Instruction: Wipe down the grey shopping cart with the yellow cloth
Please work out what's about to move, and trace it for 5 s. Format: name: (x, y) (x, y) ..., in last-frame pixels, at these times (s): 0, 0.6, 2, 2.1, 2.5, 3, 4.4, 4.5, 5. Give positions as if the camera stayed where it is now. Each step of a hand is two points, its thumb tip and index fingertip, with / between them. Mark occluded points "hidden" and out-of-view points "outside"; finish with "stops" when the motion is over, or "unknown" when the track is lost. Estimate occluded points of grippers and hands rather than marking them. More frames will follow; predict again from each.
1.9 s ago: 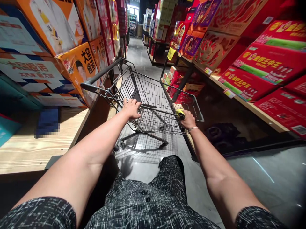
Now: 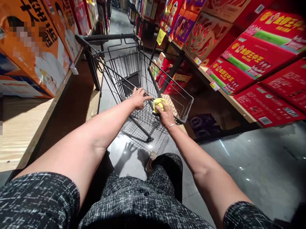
grey wire shopping cart: (141, 88) (140, 87) (143, 96) (143, 96) (143, 96) (149, 95) (151, 92) stops
yellow cloth: (159, 105) (151, 127) (151, 127) (148, 129) (153, 130) (155, 131) (155, 132) (152, 137) (160, 121)
left hand: (144, 107)/(152, 98) (141, 103)/(150, 96) (142, 114)/(139, 107) (144, 118)/(146, 123) (154, 118)/(154, 124) (158, 115)/(160, 111) (156, 112)/(152, 107) (156, 112)/(152, 107) (153, 106)/(151, 106)
right hand: (160, 113)/(155, 107) (151, 131)/(149, 132) (153, 134)/(148, 128) (150, 137)/(147, 129) (147, 135)/(149, 129) (154, 136)/(150, 135) (152, 137)/(147, 135) (150, 139)/(146, 139) (160, 129)/(154, 122)

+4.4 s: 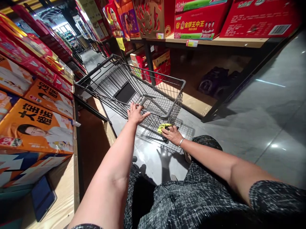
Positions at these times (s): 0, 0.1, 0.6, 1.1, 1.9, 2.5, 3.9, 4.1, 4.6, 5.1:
grey wire shopping cart: (137, 98) (136, 98) (137, 99) (136, 99) (137, 102) (137, 106) (138, 101) (138, 102) (138, 103) (136, 103)
yellow cloth: (164, 128) (165, 133) (157, 118) (155, 116) (171, 107) (160, 134) (151, 127) (156, 131) (163, 114) (161, 120)
left hand: (149, 113)/(144, 110) (150, 112)/(144, 110) (143, 110)/(144, 110) (142, 110)/(144, 111) (137, 115)/(138, 114) (153, 124)/(150, 130) (133, 119)/(135, 126) (137, 123)/(137, 128) (140, 129)/(136, 132) (139, 128)/(140, 126)
right hand: (164, 135)/(159, 135) (164, 137)/(161, 139) (161, 125)/(152, 123) (164, 121)/(153, 117) (175, 116)/(169, 107) (164, 141)/(159, 142) (156, 129)/(148, 129) (163, 133)/(154, 133) (168, 119)/(160, 116) (165, 125)/(158, 124)

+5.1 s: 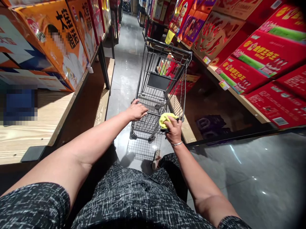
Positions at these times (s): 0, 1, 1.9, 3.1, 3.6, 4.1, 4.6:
yellow cloth: (167, 120) (164, 120) (158, 127) (149, 115) (166, 100) (145, 123) (143, 121)
left hand: (146, 113)/(147, 113) (140, 109)/(137, 110) (134, 105)/(136, 105) (136, 106)/(135, 108) (142, 111)/(141, 108) (142, 111)/(142, 114) (141, 108)/(133, 113)
right hand: (167, 126)/(163, 122) (163, 125)/(160, 122) (158, 131)/(154, 129) (152, 119)/(145, 116) (166, 106)/(164, 100) (144, 129)/(140, 127) (143, 125)/(140, 124)

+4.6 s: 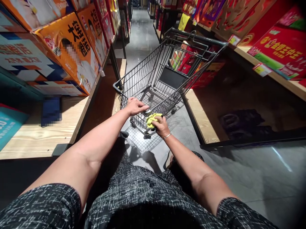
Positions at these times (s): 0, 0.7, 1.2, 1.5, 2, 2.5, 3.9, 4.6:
grey wire shopping cart: (160, 86) (157, 84) (157, 83) (156, 82) (154, 82) (152, 80) (149, 84) (147, 82)
yellow cloth: (153, 120) (147, 127) (148, 105) (160, 93) (153, 97) (139, 116) (157, 95) (157, 86)
left hand: (149, 107)/(142, 112) (142, 106)/(135, 109) (137, 104)/(141, 102) (137, 104)/(142, 102) (134, 103)/(138, 101) (134, 97)/(137, 102) (133, 106)/(135, 101) (134, 105)/(135, 101)
right hand: (154, 124)/(150, 123) (151, 130)/(146, 129) (150, 106)/(145, 102) (164, 94)/(159, 93) (158, 103)/(152, 96) (143, 118)/(137, 118) (157, 97)/(155, 93) (161, 90)/(156, 82)

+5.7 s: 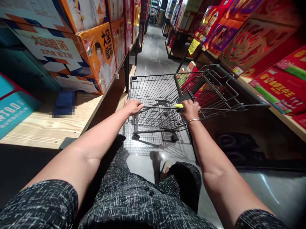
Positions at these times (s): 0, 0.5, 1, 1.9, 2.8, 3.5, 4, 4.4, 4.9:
grey wire shopping cart: (171, 103) (178, 106) (178, 105) (177, 107) (176, 105) (176, 104) (175, 103) stops
yellow cloth: (180, 106) (179, 113) (154, 129) (162, 108) (161, 122) (189, 116) (164, 125) (165, 119) (167, 110)
left hand: (144, 105)/(140, 109) (153, 105)/(147, 111) (153, 106)/(147, 111) (149, 104)/(146, 110) (165, 107)/(163, 109) (165, 107)/(164, 109) (165, 107)/(163, 108) (159, 105)/(158, 107) (158, 105)/(158, 107)
right hand: (184, 108)/(181, 105) (177, 115)/(176, 111) (158, 133)/(153, 128) (168, 113)/(162, 107) (163, 127)/(159, 122) (186, 119)/(187, 113) (166, 131)/(161, 124) unknown

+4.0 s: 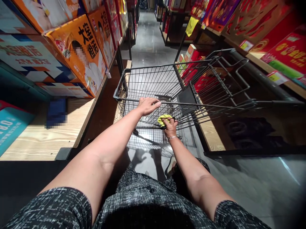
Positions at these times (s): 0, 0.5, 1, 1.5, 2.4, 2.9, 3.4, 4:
grey wire shopping cart: (172, 97) (171, 97) (170, 98) (169, 97) (169, 97) (169, 97) (167, 97) (163, 100)
yellow cloth: (164, 120) (164, 114) (164, 105) (218, 105) (168, 124) (179, 123) (191, 123) (168, 130)
left hand: (161, 102)/(160, 104) (155, 100)/(154, 103) (153, 101)/(154, 103) (155, 99)/(154, 102) (161, 108)/(165, 102) (161, 109)/(164, 102) (158, 106)/(161, 101) (153, 100)/(153, 101)

